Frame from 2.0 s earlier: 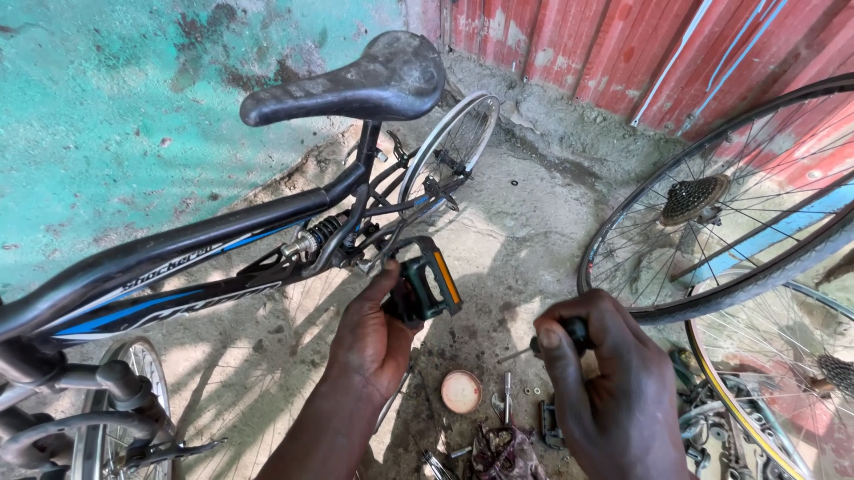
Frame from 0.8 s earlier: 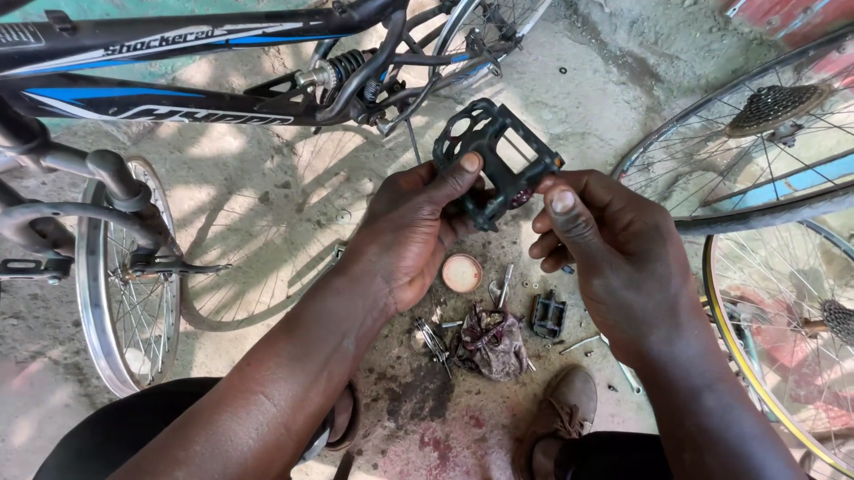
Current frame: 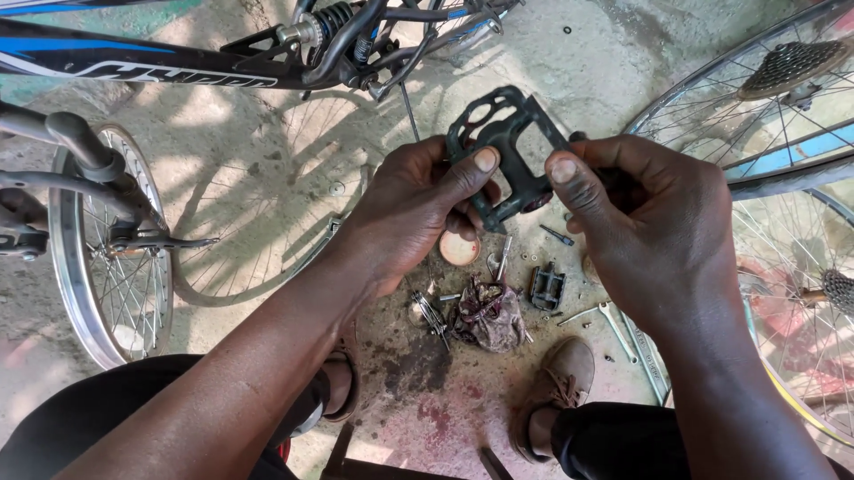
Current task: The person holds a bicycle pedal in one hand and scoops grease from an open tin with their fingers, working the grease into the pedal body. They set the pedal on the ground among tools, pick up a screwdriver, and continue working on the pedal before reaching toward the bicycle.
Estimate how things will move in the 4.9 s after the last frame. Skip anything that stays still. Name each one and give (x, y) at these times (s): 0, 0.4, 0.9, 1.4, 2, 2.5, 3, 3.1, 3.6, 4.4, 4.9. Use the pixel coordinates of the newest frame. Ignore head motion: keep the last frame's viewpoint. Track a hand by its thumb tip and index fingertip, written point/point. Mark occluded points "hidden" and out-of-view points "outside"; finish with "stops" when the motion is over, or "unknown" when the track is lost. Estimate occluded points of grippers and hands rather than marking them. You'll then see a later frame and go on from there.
black pedal with orange reflectors: (507, 156) (513, 215) (513, 207) (513, 221) (512, 217) (557, 222) (522, 244) (498, 253) (368, 297) (394, 272) (387, 275)
black-handled screwdriver: (587, 155) (578, 191) (568, 160) (583, 154) (582, 153) (572, 144) hidden hidden hidden (439, 241) (439, 241)
stained purple rag: (488, 316) (488, 316) (488, 316) (488, 316) (488, 316) (488, 316) (488, 316) (488, 316) (488, 321) (557, 312) (526, 316)
left hand: (488, 163)/(492, 174) (543, 300)/(522, 112) (525, 262)/(550, 160) (517, 252)/(555, 158) (511, 250)/(553, 136) (583, 274)/(586, 191) (534, 290)/(554, 246) (513, 289)/(529, 244) (381, 289)/(397, 280) (410, 296)/(418, 261) (401, 299)/(406, 257)
right hand: (557, 169)/(567, 164) (558, 191)/(562, 206) (581, 161)/(581, 210) (592, 162)/(590, 193) (588, 166)/(583, 187) (619, 179)/(602, 145) (560, 216)/(563, 214) (542, 226)/(538, 220) (501, 348)/(487, 313) (552, 337)/(567, 308) (477, 278)/(489, 245)

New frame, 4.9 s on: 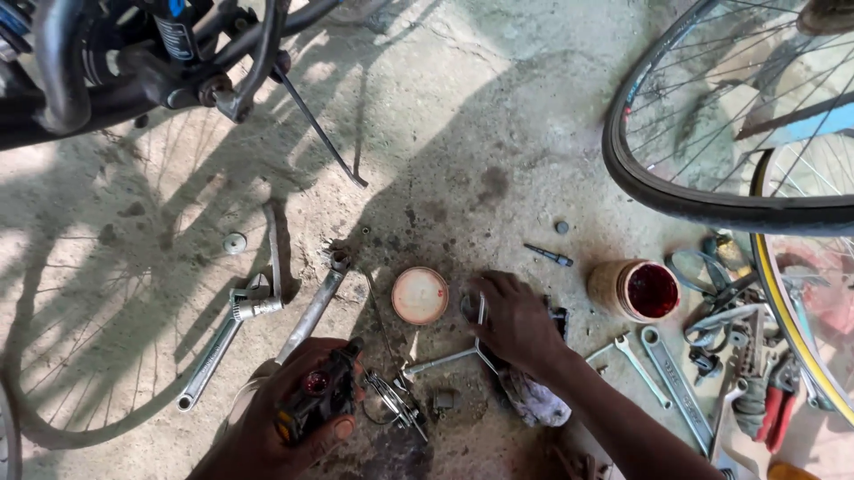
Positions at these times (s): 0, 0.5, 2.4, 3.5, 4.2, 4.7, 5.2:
black pedal with orange reflectors: (319, 393) (307, 390) (324, 368) hidden (358, 343) (382, 356) (431, 353)
round grease tin lid: (419, 295) (476, 305) (577, 318) stops
Y-shaped socket wrench: (478, 348) (478, 348) (488, 355) (500, 328) stops
left hand: (346, 430)/(348, 352) (341, 417)/(342, 350) (328, 359)/(347, 357) (425, 356)/(409, 335) (374, 356)/(365, 314) (410, 367)/(385, 333) (311, 324)/(300, 292)
right hand: (464, 333)/(475, 282) (462, 341)/(487, 272) (490, 374)/(491, 337) (425, 348)/(421, 351) (459, 314)/(455, 326) unknown

